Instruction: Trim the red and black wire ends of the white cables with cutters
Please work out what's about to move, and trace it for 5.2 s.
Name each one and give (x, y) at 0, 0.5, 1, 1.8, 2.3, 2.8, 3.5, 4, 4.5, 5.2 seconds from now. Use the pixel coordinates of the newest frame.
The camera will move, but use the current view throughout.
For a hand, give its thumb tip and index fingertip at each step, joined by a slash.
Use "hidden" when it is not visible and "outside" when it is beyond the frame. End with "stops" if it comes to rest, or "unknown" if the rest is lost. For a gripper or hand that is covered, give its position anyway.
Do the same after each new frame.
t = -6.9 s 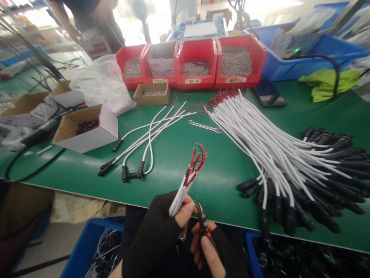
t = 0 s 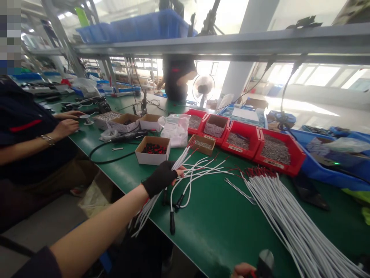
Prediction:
bunch of white cables with red and black wire ends: (169, 175) (174, 224) (182, 235) (199, 249) (203, 263) (207, 253) (211, 252) (213, 251) (214, 250) (212, 253)
cutters with orange and black handles: hidden hidden (261, 277) outside outside outside outside outside outside outside
left hand: (184, 170)/(184, 176) (190, 239)/(181, 256) (198, 253)/(191, 272) (220, 262)/outside outside (228, 264)/outside (229, 262)/(224, 275) (233, 264)/(227, 276) (233, 262)/(228, 273) (227, 260)/outside

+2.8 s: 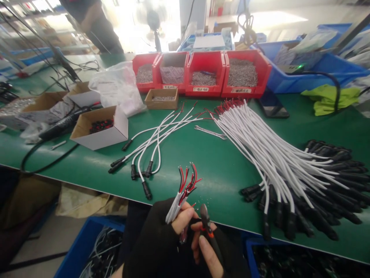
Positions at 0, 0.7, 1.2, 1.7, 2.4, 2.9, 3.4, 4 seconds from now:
bunch of white cables with red and black wire ends: (175, 208) (182, 203) (183, 202) (183, 201) (185, 202) (183, 206) stops
left hand: (195, 207)/(192, 227) (198, 204)/(196, 215) (202, 204)/(199, 215) (202, 202)/(199, 213) (198, 202)/(196, 217) (200, 210)/(199, 224) stops
right hand: (205, 232)/(193, 228) (199, 234)/(193, 231) (199, 236)/(198, 225) (199, 237)/(198, 223) (204, 231)/(196, 233) (203, 234)/(194, 228) (205, 237)/(198, 232) (204, 238)/(199, 238)

